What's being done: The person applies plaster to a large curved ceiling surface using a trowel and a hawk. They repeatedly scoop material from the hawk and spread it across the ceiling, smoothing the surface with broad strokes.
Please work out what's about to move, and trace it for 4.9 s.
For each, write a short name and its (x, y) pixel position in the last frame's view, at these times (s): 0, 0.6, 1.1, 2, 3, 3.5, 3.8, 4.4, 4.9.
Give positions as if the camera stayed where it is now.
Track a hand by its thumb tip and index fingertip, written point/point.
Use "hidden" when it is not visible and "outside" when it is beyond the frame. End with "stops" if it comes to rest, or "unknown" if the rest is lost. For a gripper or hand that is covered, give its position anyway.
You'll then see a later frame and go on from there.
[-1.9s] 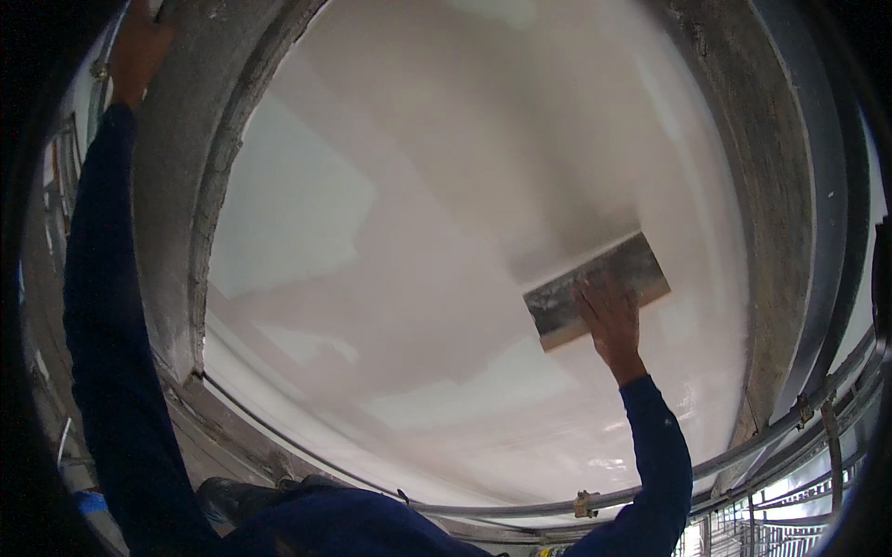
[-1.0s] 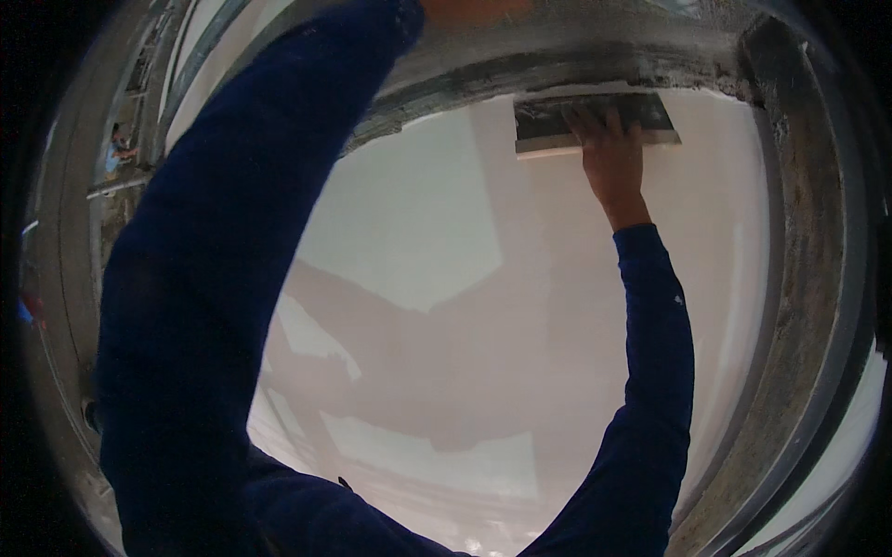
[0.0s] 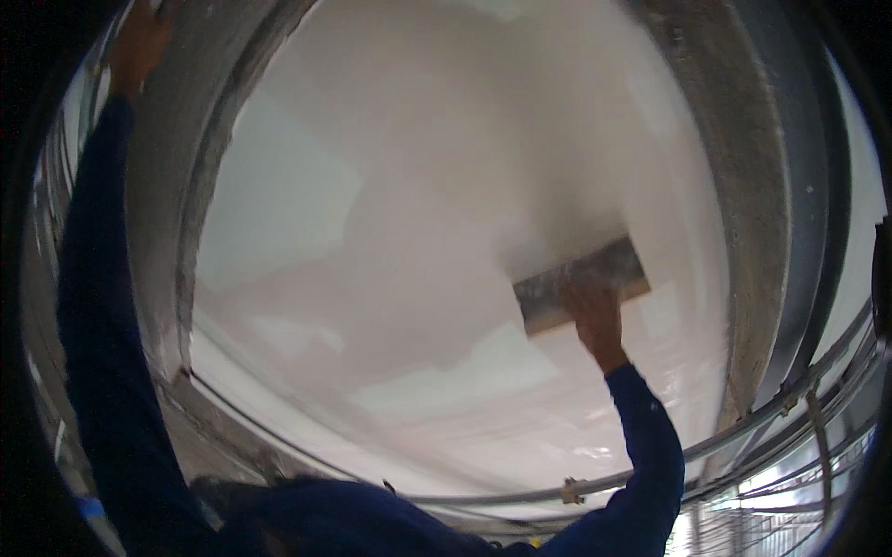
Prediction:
wide plastering blade with wooden grip: (581, 285) (416, 374) (558, 52) (626, 249) outside (326, 527) outside (503, 500) (472, 540)
metal putty knife: hidden outside outside outside outside outside outside (418, 426) (436, 537)
left hand: (165, 15)/(151, 1) (271, 1)/outside outside outside outside outside outside (387, 450)/(365, 463) (420, 556)/outside
right hand: (576, 312)/(561, 290) (415, 404)/(418, 384) (553, 65)/(543, 47) (624, 263)/(619, 242) outside (335, 539)/(326, 531) outside/(367, 556) (483, 528)/(483, 520) (471, 553)/(482, 530)

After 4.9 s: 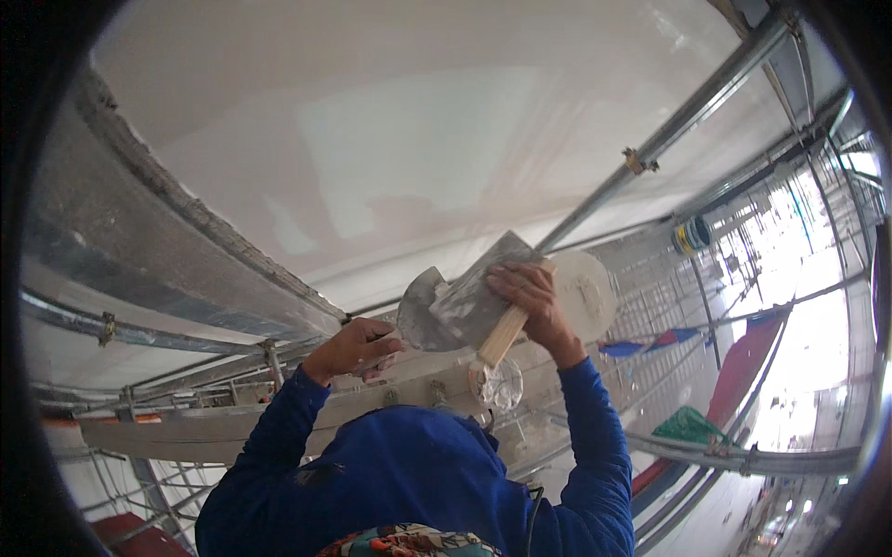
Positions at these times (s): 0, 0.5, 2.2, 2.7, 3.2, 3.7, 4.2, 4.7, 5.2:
wide plastering blade with wooden grip: (495, 295) (541, 447) (636, 406) (638, 313) (657, 345) (653, 362) (634, 371) (629, 370) (643, 362)
metal putty knife: (426, 315) (420, 306) (535, 257) (644, 296) (652, 349) (654, 356) (631, 368) (630, 366) (641, 359)
left hand: (399, 343)/(394, 354) (409, 335)/(402, 342) (536, 283)/(535, 289) (641, 313)/(637, 308) (716, 231)/(722, 223) (763, 227)/(772, 222) (757, 239)/(767, 235) (752, 241)/(763, 236) (756, 248)/(768, 245)
right hand: (510, 307)/(494, 281) (535, 446)/(534, 449) (633, 407)/(630, 406) (633, 308)/(623, 307) (648, 344)/(648, 345) (658, 361)/(656, 356) (632, 371)/(629, 366) (631, 372)/(626, 370) (641, 362)/(640, 361)

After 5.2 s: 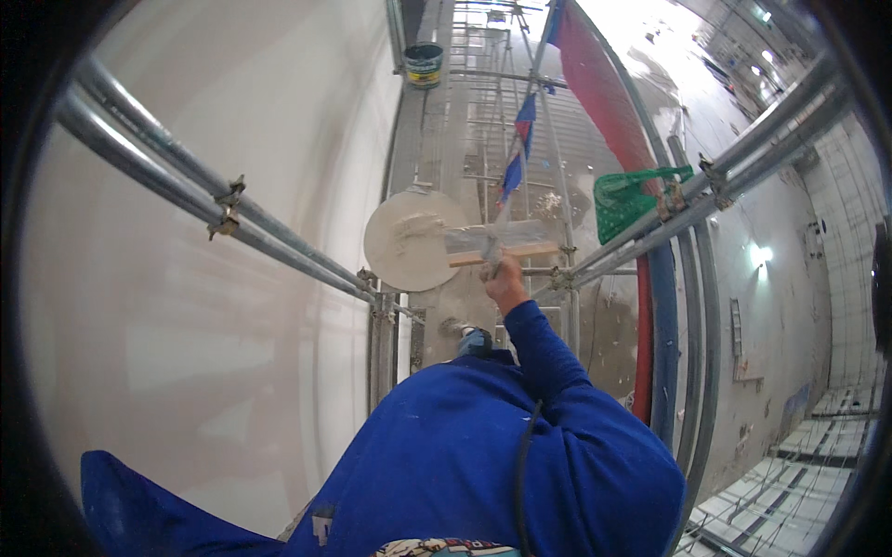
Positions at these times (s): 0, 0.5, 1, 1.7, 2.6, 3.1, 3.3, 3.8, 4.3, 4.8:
wide plastering blade with wooden grip: (500, 244) (460, 252) (431, 304) (438, 319) (445, 310) (447, 308) (450, 306) (455, 297) stops
metal putty knife: (495, 244) (451, 255) (403, 297) (395, 262) (414, 239) (412, 254) (407, 250) (419, 271) (419, 265) (412, 229)
left hand: (161, 240)/(149, 186) (316, 286)/(305, 269) (421, 310)/(410, 309) (399, 276)/(391, 272) (417, 254)/(410, 250) (411, 267)/(407, 268) (407, 261)/(410, 268) (420, 279)/(424, 287) (419, 269)/(423, 282) (414, 237)/(416, 248)
right hand: (499, 246)/(496, 248) (459, 249)/(454, 257) (429, 305)/(423, 315) (442, 318)/(444, 324) (445, 310)/(448, 316) (449, 307)/(451, 313) (451, 304)/(453, 310) (457, 295)/(457, 302) stops

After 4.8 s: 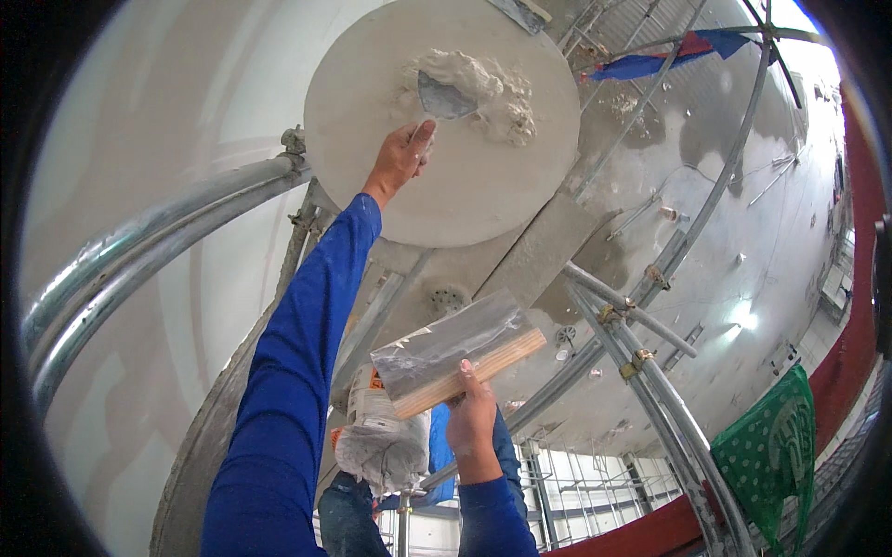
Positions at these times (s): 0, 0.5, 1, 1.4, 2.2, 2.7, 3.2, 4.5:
wide plastering blade with wooden grip: (457, 354) (463, 378) outside hidden hidden hidden hidden hidden
metal putty knife: (442, 100) (371, 272) (238, 501) hidden hidden hidden outside outside
left hand: (434, 126)/(427, 150) (316, 273)/(314, 241) (163, 452)/(128, 483) unknown
right hand: (467, 363)/(462, 362) (482, 402)/(477, 381) outside unknown

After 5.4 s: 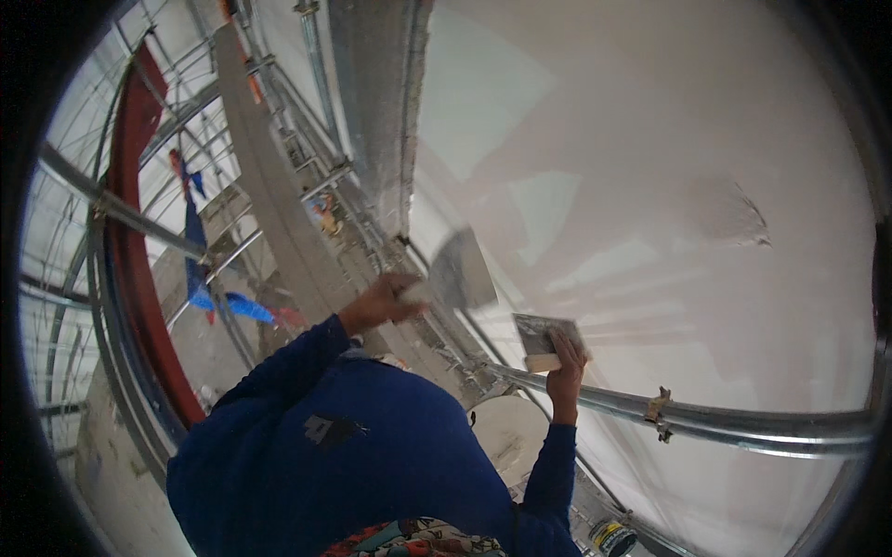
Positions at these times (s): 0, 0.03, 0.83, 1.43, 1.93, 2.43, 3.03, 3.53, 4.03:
wide plastering blade with wooden grip: (549, 343) (544, 345) (480, 306) (543, 322) (727, 231) (592, 179) outside hidden outside
metal putty knife: (456, 274) (439, 253) (254, 125) (320, 120) (410, 78) (486, 89) (411, 84) (405, 119) (407, 102)
left hand: (422, 303)/(421, 286) (412, 294)/(410, 278) (261, 163)/(257, 162) (305, 143)/(306, 136) (397, 98)/(393, 100) (464, 111)/(461, 106) (401, 107)/(395, 112) (390, 141)/(385, 141) (389, 120)/(384, 117)
right hand: (552, 355)/(553, 334) (547, 361)/(549, 341) (484, 315)/(483, 309) (525, 323)/(532, 322) (678, 228)/(709, 233) (573, 186)/(585, 183) (644, 2)/outside unknown

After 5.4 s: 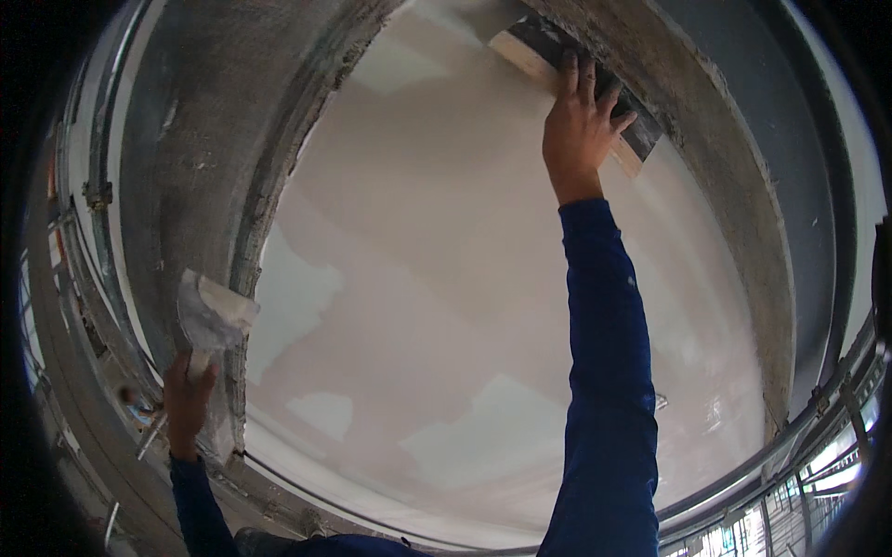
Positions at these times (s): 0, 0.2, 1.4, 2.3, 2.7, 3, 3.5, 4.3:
wide plastering blade with wooden grip: (578, 92) (580, 74) (518, 384) (487, 256) (535, 72) (521, 60) (495, 38) (475, 79)
metal putty knife: (213, 316) (214, 350) (331, 335) (111, 306) (156, 115) (150, 117) (142, 125) (149, 131)
left hand: (211, 365)/(199, 355) (209, 397)/(197, 390) (321, 391)/(311, 361) (160, 318)/(132, 300) (177, 168)/(132, 144) (169, 167)/(128, 139) (178, 179)/(122, 164) (177, 179)/(129, 153)
right hand: (568, 92)/(578, 59) (570, 73)/(577, 51) (520, 420)/(516, 409) (486, 331)/(500, 275) (527, 71)/(527, 37) (522, 78)/(519, 43) (497, 47)/(484, 10) (477, 100)/(470, 46)

